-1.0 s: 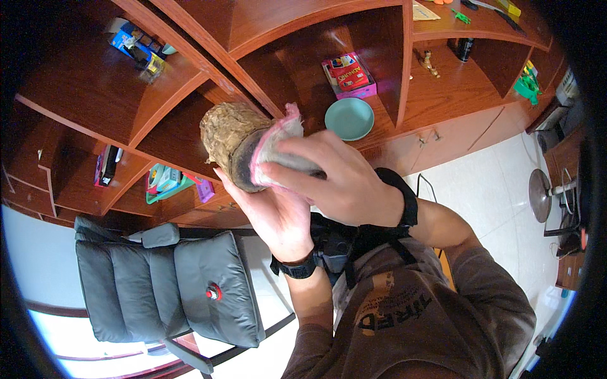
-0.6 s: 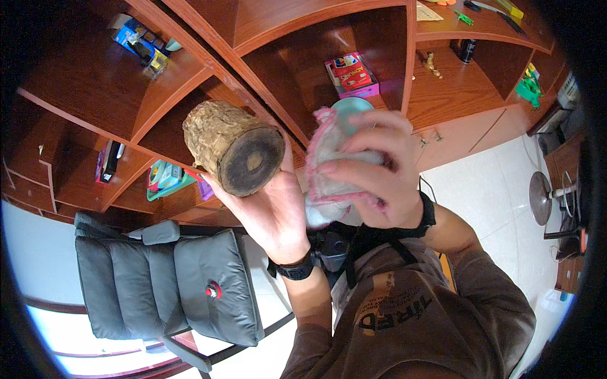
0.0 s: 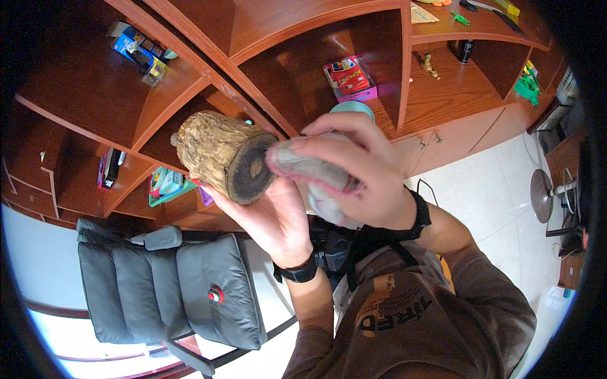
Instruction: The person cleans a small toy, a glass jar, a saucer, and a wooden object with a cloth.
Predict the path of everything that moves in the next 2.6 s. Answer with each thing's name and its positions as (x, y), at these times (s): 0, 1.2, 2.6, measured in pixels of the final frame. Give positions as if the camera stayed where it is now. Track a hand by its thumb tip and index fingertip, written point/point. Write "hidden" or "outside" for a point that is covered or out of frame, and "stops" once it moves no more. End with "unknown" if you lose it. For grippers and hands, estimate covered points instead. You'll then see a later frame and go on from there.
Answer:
bark-covered wooden log container: (227, 155) (228, 154) (241, 150)
gray cloth with pink trim: (318, 172) (307, 176) (324, 149)
left hand: (206, 185)/(216, 145) (209, 192)/(228, 144) (224, 179)/(231, 138)
right hand: (315, 178)/(298, 150) (301, 194)/(289, 180) (327, 158)/(315, 147)

